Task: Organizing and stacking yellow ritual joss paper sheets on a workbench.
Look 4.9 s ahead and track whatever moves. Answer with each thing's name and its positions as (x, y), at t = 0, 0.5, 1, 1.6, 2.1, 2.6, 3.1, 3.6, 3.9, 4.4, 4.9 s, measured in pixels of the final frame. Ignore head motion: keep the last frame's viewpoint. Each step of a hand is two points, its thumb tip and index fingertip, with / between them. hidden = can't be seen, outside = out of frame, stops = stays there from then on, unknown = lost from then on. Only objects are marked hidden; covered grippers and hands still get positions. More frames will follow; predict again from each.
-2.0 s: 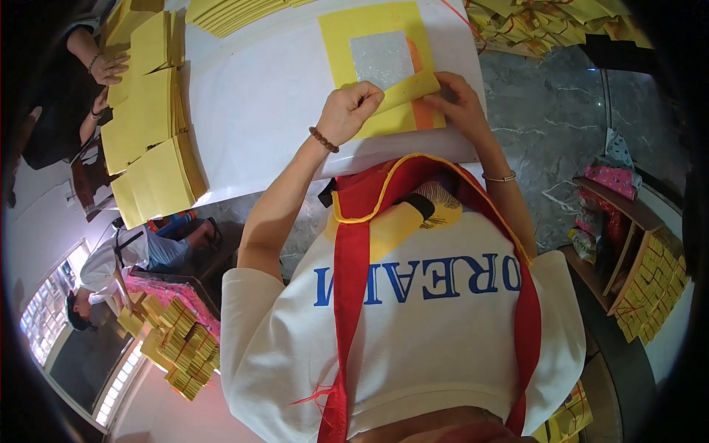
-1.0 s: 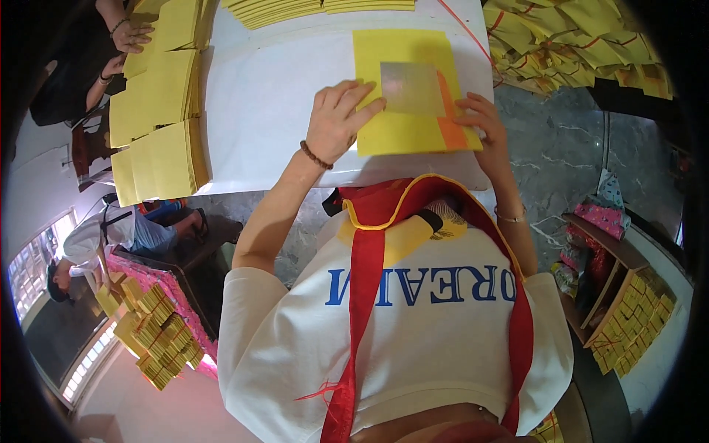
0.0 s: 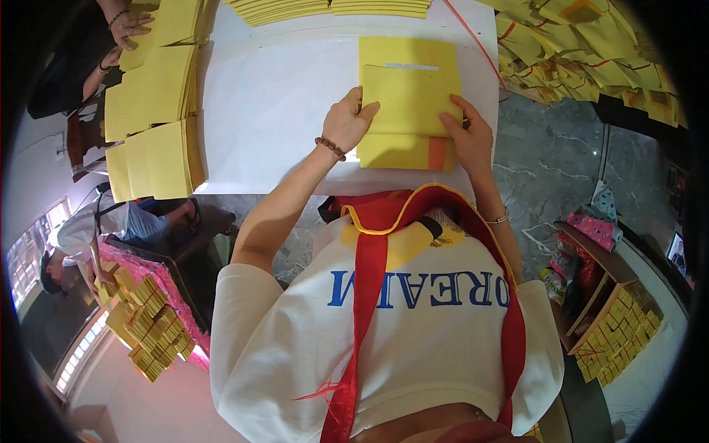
yellow joss paper with silver foil: (411, 102) (413, 102) (411, 103) (407, 98) (413, 94) (296, 44) (295, 46) stops
left hand: (375, 106)/(361, 111) (409, 113)/(401, 77) (413, 120)/(420, 88) (389, 134)/(390, 93) (393, 113)/(407, 90) (288, 65)/(291, 46) (298, 65)/(289, 47) (398, 166)/(412, 145) (400, 154)/(404, 143) (395, 131)/(393, 131) (397, 135)/(405, 121)
right hand: (443, 117)/(450, 100) (440, 114)/(448, 98) (409, 114)/(417, 84) (389, 120)/(397, 84) (499, 86)/(493, 62) (480, 110)/(477, 97) (473, 109)/(472, 98) (446, 116)/(449, 102) (451, 115)/(450, 101) (457, 122)/(449, 110) (450, 131)/(445, 120)

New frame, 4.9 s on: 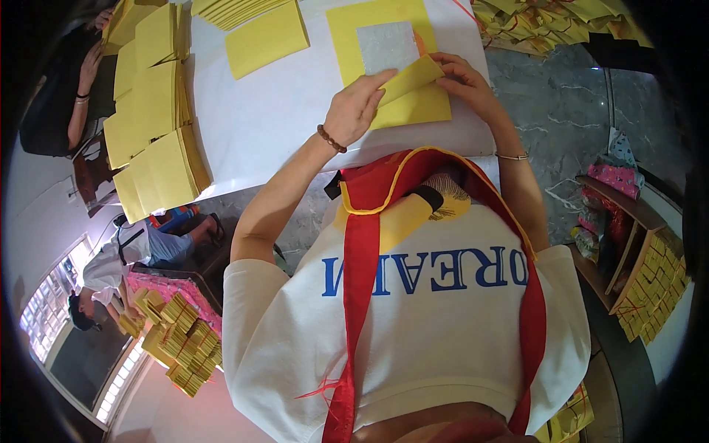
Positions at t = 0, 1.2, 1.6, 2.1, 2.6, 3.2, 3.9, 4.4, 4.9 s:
yellow joss paper with silver foil: (388, 58) (391, 60) (391, 55) (392, 70) (391, 69) (389, 70) (388, 66) (361, 53) (265, 37)
left hand: (384, 95)/(390, 80) (359, 106)/(363, 75) (348, 84)/(363, 62) (357, 104)/(355, 102) (355, 84)/(329, 57) (423, 107)/(420, 69) (380, 96)/(383, 53) (357, 74)/(365, 43) (266, 60)/(270, 33)
right hand: (441, 83)/(433, 74) (436, 86)/(430, 66) (440, 79)/(434, 63) (439, 105)/(433, 92) (431, 81)/(433, 58) (428, 79)/(431, 59) (394, 91)/(395, 58) (474, 63)/(473, 48) (457, 73)/(454, 62)

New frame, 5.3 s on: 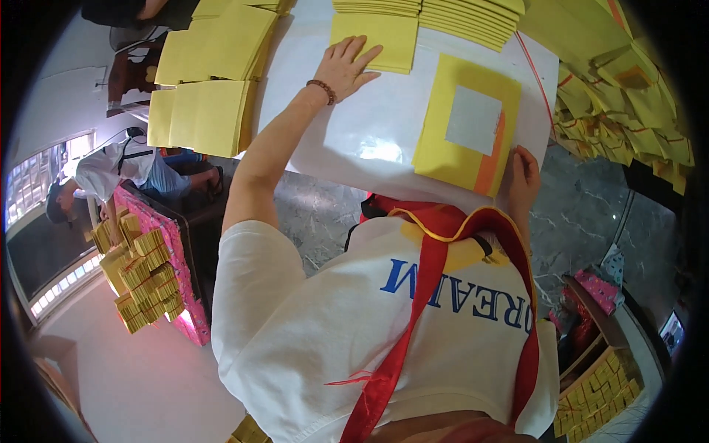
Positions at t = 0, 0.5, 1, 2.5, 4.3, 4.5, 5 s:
left hand: (375, 73)/(378, 46) (437, 140)/(450, 125) (453, 168)/(455, 159) (431, 155)/(450, 127) (477, 150)/(487, 126) (471, 152)/(481, 126) (454, 131)/(455, 98)
right hand: (518, 157)/(518, 148) (495, 149)/(498, 141) (501, 145)/(497, 140) (494, 161)/(492, 146) (491, 148)/(498, 133) (490, 149)/(504, 132) (451, 144)/(470, 118)

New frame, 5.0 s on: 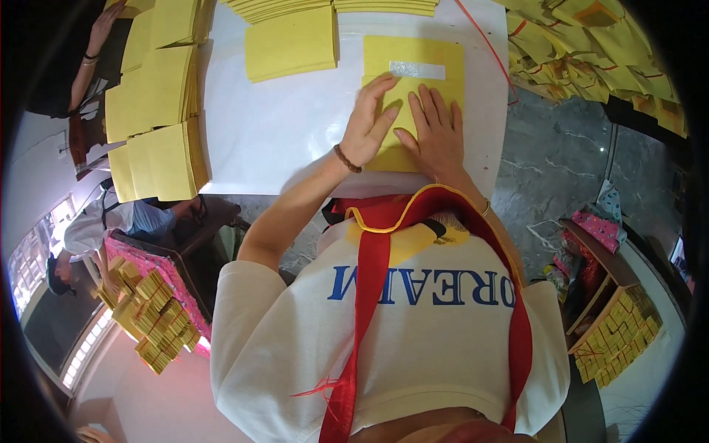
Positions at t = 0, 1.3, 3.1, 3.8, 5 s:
yellow joss paper with silver foil: (412, 112) (293, 38) (287, 37) stops
left hand: (397, 118)/(391, 81) (285, 54)/(295, 32) (400, 172)/(413, 154) (399, 147)/(395, 143) (386, 161)/(388, 112)
right hand: (401, 129)/(415, 96) (504, 115)/(492, 103) (444, 131)/(443, 124) (455, 122)/(445, 119) (445, 136)/(445, 125)

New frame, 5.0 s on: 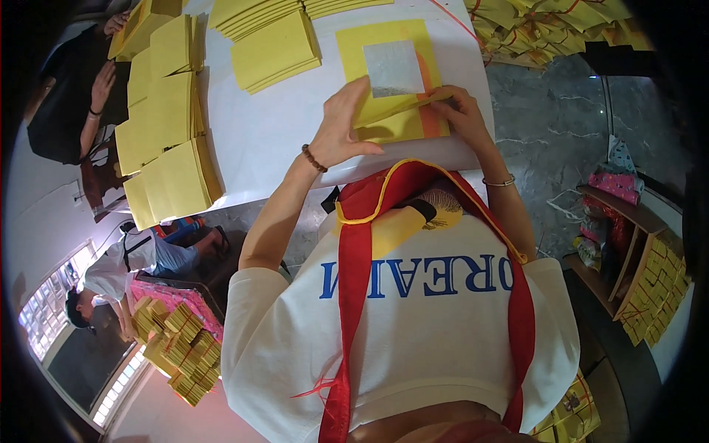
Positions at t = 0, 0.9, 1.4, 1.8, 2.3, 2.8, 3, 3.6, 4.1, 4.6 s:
yellow joss paper with silver foil: (391, 73) (398, 102) (397, 91) (396, 91) (394, 89) (393, 89) (393, 89) (395, 91) (266, 49) (277, 51)
left hand: (384, 136)/(373, 89) (369, 140)/(377, 126) (373, 101)/(366, 96) (371, 98)/(361, 90) (406, 109)/(410, 81) (406, 110)/(406, 83) (401, 106)/(398, 79) (399, 118)/(404, 88) (269, 62)/(272, 36) (291, 72)/(280, 46)
right hand: (435, 105)/(432, 96) (437, 132)/(428, 117) (430, 104)/(430, 84) (427, 99)/(430, 77) (426, 98)/(430, 78) (406, 112)/(406, 79) (402, 115)/(405, 85) (436, 90)/(428, 70) (465, 90)/(457, 80) (455, 94)/(451, 85)

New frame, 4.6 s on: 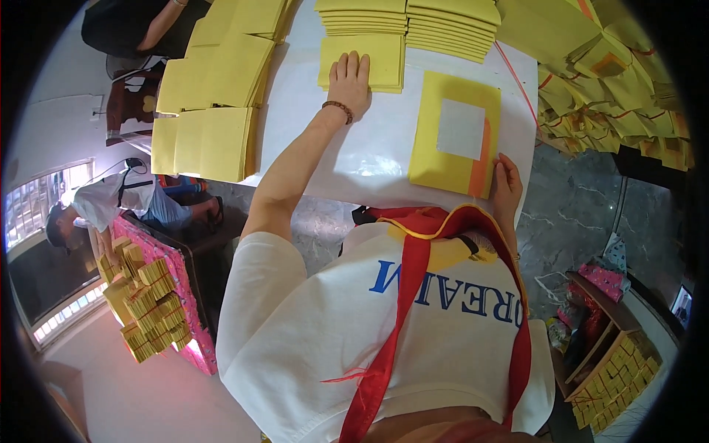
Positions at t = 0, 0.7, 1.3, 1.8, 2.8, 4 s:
left hand: (364, 85)/(365, 56) (432, 165)/(446, 148) (443, 156)/(431, 121) (439, 189)/(452, 173) (442, 178)/(455, 168) (442, 173)/(461, 169)
right hand: (501, 164)/(499, 153) (489, 160)/(491, 146) (490, 150)/(493, 135) (487, 152)/(486, 143) (493, 155)/(491, 145) (484, 166)/(485, 153)

